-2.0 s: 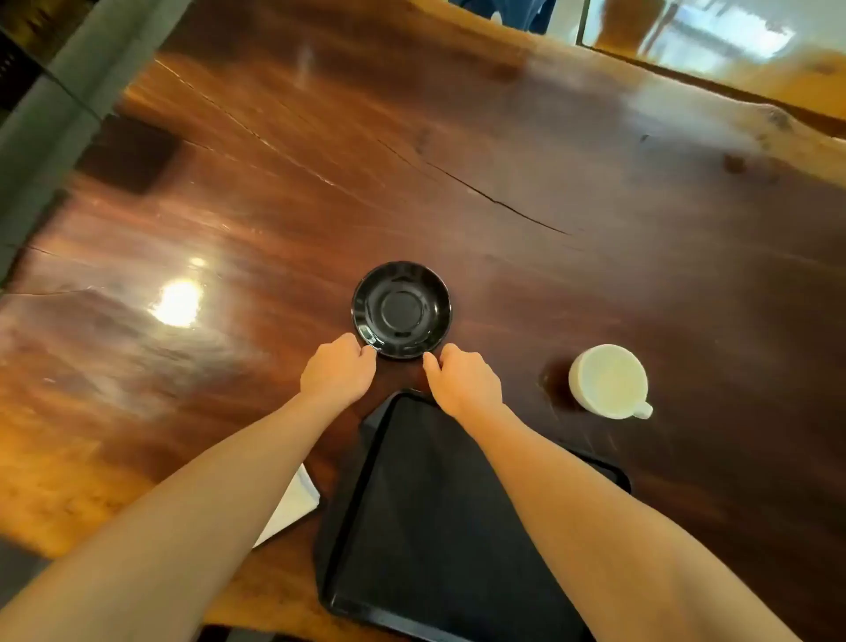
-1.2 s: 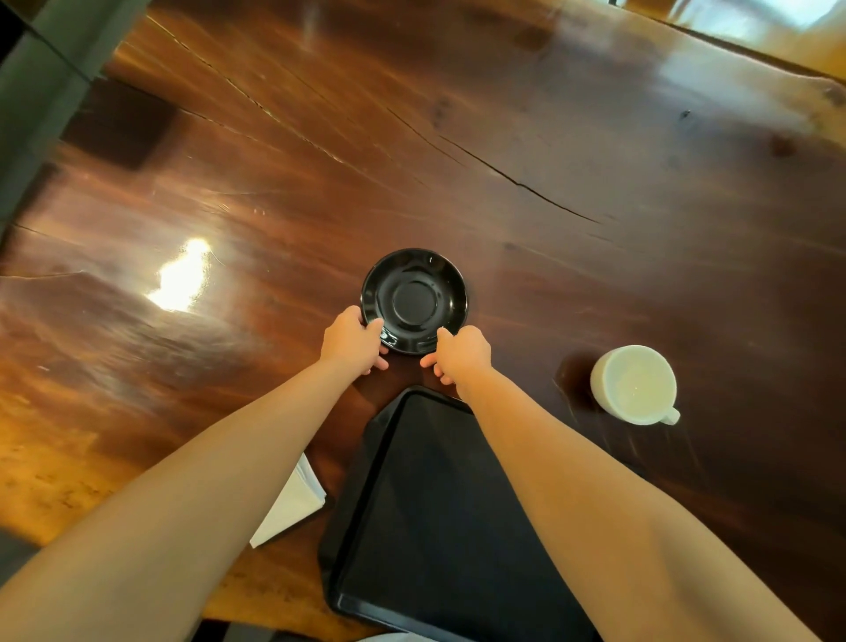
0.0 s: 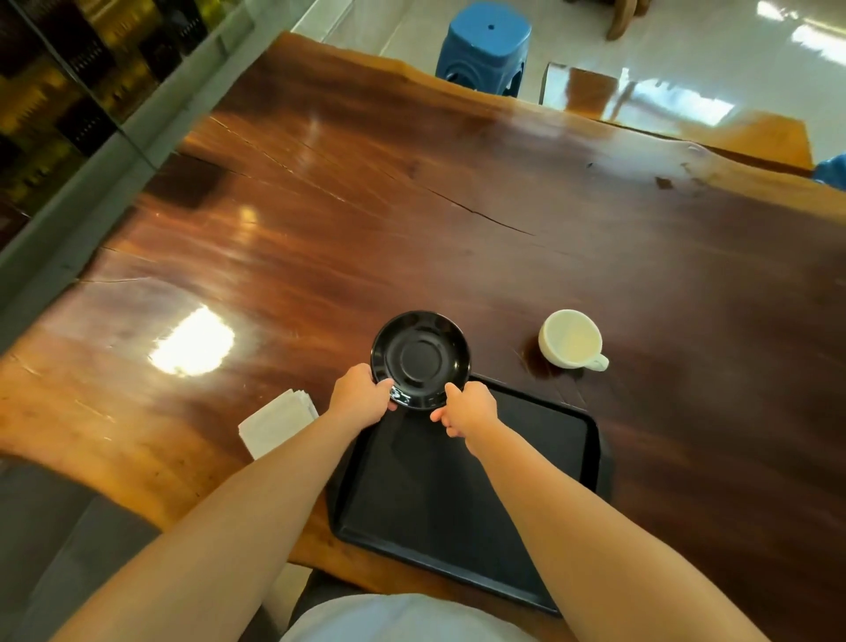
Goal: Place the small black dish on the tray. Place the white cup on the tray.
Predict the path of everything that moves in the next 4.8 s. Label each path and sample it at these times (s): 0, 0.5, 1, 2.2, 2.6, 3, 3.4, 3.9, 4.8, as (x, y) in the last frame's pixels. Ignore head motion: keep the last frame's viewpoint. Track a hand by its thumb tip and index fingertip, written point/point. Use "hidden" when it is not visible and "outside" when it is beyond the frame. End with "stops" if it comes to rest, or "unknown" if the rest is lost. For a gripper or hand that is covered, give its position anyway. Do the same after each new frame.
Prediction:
small black dish: (420, 360) (438, 395) (429, 415) (425, 412) (425, 409) stops
left hand: (389, 377)/(386, 385) (404, 411)/(397, 422) (395, 433)/(388, 444) (398, 432)/(387, 440) (398, 428)/(387, 438) (392, 429)/(380, 454) (448, 430)/(438, 448) (517, 433)/(514, 440) (551, 373)/(535, 356)
right hand: (449, 387)/(445, 401) (467, 423)/(462, 437) (458, 441)/(451, 455) (455, 438)/(454, 459) (460, 438)/(461, 439) (486, 430)/(483, 449) (534, 432)/(531, 442) (599, 429)/(591, 435) (617, 356)/(617, 337)

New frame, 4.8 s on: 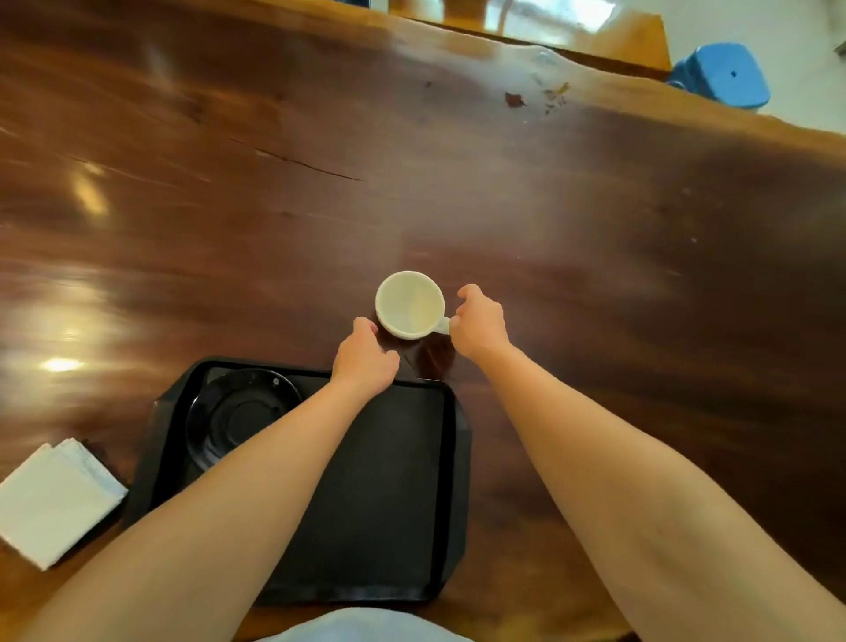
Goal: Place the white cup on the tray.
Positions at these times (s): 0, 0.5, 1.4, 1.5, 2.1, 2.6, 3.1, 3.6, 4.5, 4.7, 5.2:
white cup: (410, 306) (409, 309) (401, 335) (402, 347) (386, 440) (391, 454) (386, 440) (385, 436) (386, 439) stops
left hand: (392, 352)/(376, 334) (395, 341)/(378, 292) (406, 352)/(382, 302) (408, 363)/(381, 316) (391, 472)/(366, 407) (394, 487)/(372, 425) (386, 472)/(367, 416) (384, 467)/(366, 412) (386, 474)/(364, 413) (384, 478)/(363, 413) (383, 484)/(360, 425)
right hand: (462, 319)/(464, 295) (419, 340)/(444, 284) (393, 365)/(421, 308) (394, 380)/(424, 320) (373, 478)/(405, 409) (371, 489)/(405, 424) (375, 476)/(402, 415) (376, 473)/(401, 410) (372, 463)/(403, 410) (371, 466)/(403, 409) (399, 480)/(425, 404)

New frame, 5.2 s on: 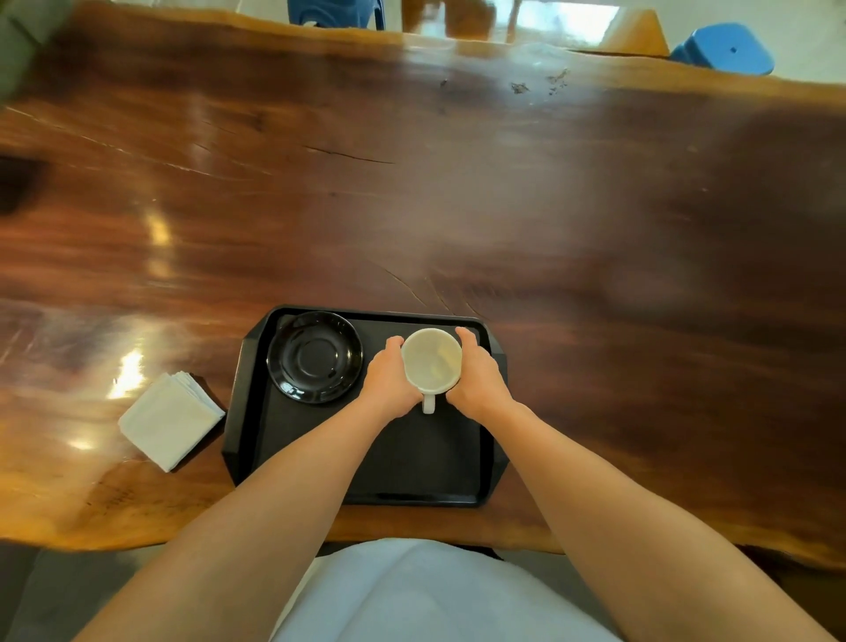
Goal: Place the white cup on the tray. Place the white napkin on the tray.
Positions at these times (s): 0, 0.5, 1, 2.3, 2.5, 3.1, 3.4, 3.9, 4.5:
folded white napkin: (171, 420) (171, 420) (171, 420) (173, 418) (178, 420) (184, 417) (183, 421) (195, 403) (292, 429)
left hand: (430, 390)/(407, 347) (403, 402)/(398, 378) (290, 420)/(287, 417) (131, 437)/(130, 440) (140, 435)/(136, 437) (154, 426)/(140, 436) (152, 427)/(146, 430) (165, 429)/(170, 398) (264, 447)/(272, 424)
right hand: (444, 389)/(461, 326) (445, 388)/(446, 365) (345, 405)/(350, 409) (181, 404)/(193, 387) (179, 404)/(192, 389) (185, 403)/(207, 381) (181, 412)/(201, 406) (189, 403)/(214, 400) (300, 442)/(301, 433)

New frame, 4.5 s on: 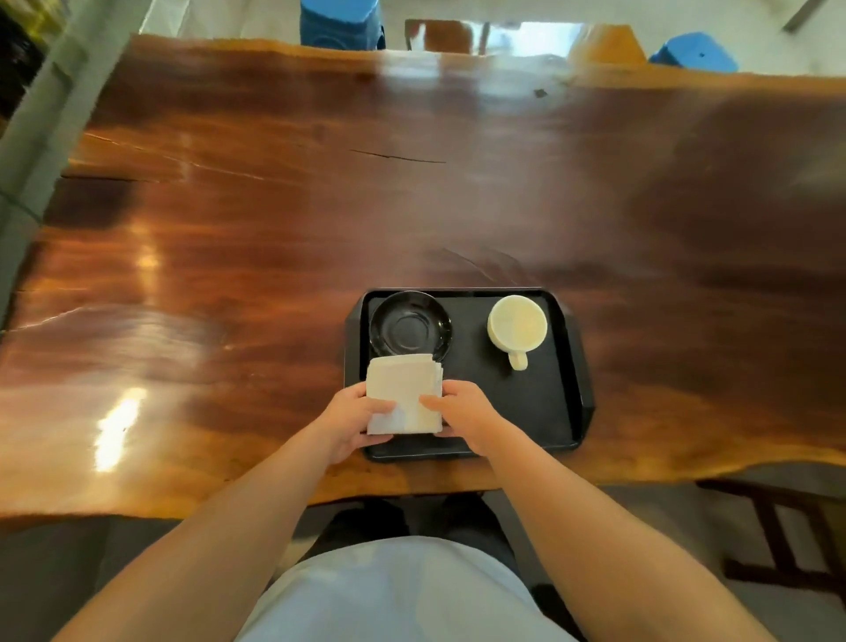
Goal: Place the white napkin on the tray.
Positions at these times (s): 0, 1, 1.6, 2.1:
folded white napkin: (404, 393) (410, 413) stops
left hand: (395, 405)/(391, 387) (389, 433)/(390, 419) (382, 429)/(389, 421) (379, 433)/(394, 415)
right hand: (423, 398)/(419, 392) (437, 423)/(434, 420) (446, 421)/(439, 417) (450, 423)/(442, 424)

